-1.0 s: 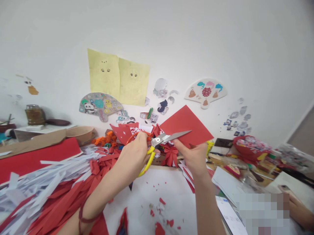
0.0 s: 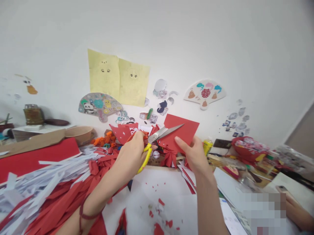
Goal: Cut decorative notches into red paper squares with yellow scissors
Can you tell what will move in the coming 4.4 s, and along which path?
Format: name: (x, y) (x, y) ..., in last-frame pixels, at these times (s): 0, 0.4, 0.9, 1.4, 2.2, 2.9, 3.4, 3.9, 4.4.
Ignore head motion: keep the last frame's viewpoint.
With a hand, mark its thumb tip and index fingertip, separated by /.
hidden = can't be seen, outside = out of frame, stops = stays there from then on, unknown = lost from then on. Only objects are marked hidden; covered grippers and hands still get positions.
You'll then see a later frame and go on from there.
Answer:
red paper square: (179, 133) (181, 136) (174, 136) (173, 139) stops

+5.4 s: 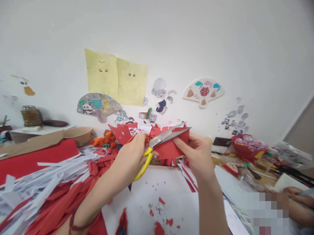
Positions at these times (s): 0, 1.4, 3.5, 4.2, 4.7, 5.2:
yellow-handled scissors: (153, 142) (154, 145) hidden (143, 135) (145, 136) (133, 128)
red paper square: (172, 144) (173, 150) (158, 148) (169, 146) (162, 152) (156, 136)
right hand: (175, 138)/(173, 134) (175, 141)/(173, 141) (160, 139)/(158, 141) (171, 139)/(170, 141) (160, 142)/(161, 141) (157, 144)/(158, 144)

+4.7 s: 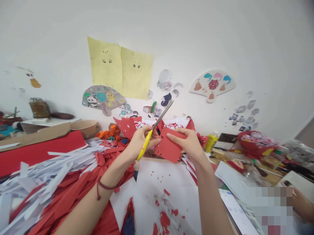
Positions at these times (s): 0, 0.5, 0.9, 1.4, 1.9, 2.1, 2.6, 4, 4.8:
yellow-handled scissors: (152, 129) (140, 119) (144, 121) (140, 119) (151, 131) (151, 130) (152, 133) (157, 132) (158, 132)
red paper square: (170, 145) (165, 129) (167, 126) (167, 127) (192, 117) (193, 118) (185, 119) (189, 118) (190, 117)
left hand: (164, 141)/(156, 136) (156, 129)/(148, 127) (158, 132)/(149, 131) (156, 127)/(147, 128) (155, 138)/(146, 135) (155, 136)/(146, 135) (156, 140)/(146, 138) (160, 138)/(153, 139) (162, 138)/(153, 139)
right hand: (169, 134)/(168, 134) (166, 137)/(166, 137) (172, 132)/(170, 129) (163, 135)/(162, 137) (183, 124)/(185, 118) (185, 124)/(187, 118) (176, 127)/(177, 121) (179, 124)/(184, 115) (180, 124)/(184, 115)

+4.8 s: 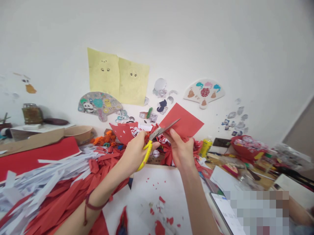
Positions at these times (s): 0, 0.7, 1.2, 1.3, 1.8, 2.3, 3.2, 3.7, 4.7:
right hand: (172, 130)/(176, 121) (171, 129)/(177, 121) (172, 129)/(177, 123) (172, 129)/(178, 122) (172, 130)/(175, 124) (172, 131)/(173, 126) (171, 131)/(172, 126) (172, 129)/(178, 120) (170, 129)/(176, 122)

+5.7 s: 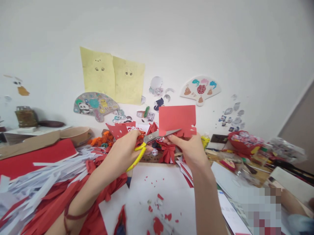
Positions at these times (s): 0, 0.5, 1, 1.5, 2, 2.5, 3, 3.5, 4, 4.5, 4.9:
yellow-handled scissors: (147, 139) (146, 136) (146, 137) (146, 145) (146, 147) (147, 146) (147, 142) (147, 140) (146, 139) stops
red paper square: (177, 121) (174, 118) (173, 120) (168, 131) (169, 133) (169, 131) (174, 125) (177, 122) (176, 122) (174, 119) (171, 120)
left hand: (150, 146)/(139, 143) (150, 144)/(139, 142) (149, 144)/(138, 143) (149, 153)/(138, 147) (149, 155)/(138, 149) (150, 153)/(138, 151) (149, 149)/(138, 151) (149, 148)/(136, 149) (148, 147)/(135, 148) (150, 145)/(142, 142) (151, 145)/(143, 140)
right hand: (168, 134)/(169, 131) (164, 131)/(162, 129) (167, 132)/(165, 132) (168, 146)/(165, 139) (169, 150)/(165, 137) (169, 148)/(167, 140) (168, 140)/(167, 132) (167, 134)/(169, 126) (169, 134)/(169, 129) (167, 131)/(166, 127) (165, 132)/(163, 128)

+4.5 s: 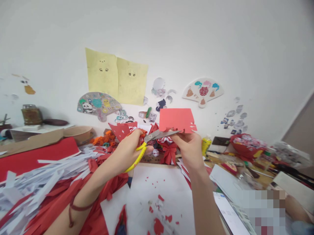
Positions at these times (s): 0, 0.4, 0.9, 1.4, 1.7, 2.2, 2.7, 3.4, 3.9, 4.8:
yellow-handled scissors: (148, 138) (148, 138) (148, 138) (149, 138) (149, 138) (149, 138) (150, 140) (152, 145) (152, 145) (151, 139)
red paper square: (177, 121) (174, 121) (176, 122) (176, 120) (176, 119) (177, 119) (178, 121) (176, 131) (177, 131) (181, 116)
left hand: (153, 145)/(145, 142) (153, 146)/(146, 141) (152, 146)/(146, 141) (153, 145)/(147, 142) (154, 145)/(147, 142) (153, 145)/(146, 142) (152, 147)/(142, 146) (152, 151)/(145, 150) (151, 151)/(146, 150) (153, 147)/(146, 145)
right hand: (170, 132)/(169, 128) (168, 133)/(166, 129) (169, 133)/(168, 126) (169, 133)/(168, 127) (168, 133)/(169, 126) (168, 132)/(169, 124) (170, 134)/(171, 129) (175, 139)/(175, 136) (174, 139)/(175, 137) (172, 131)/(172, 128)

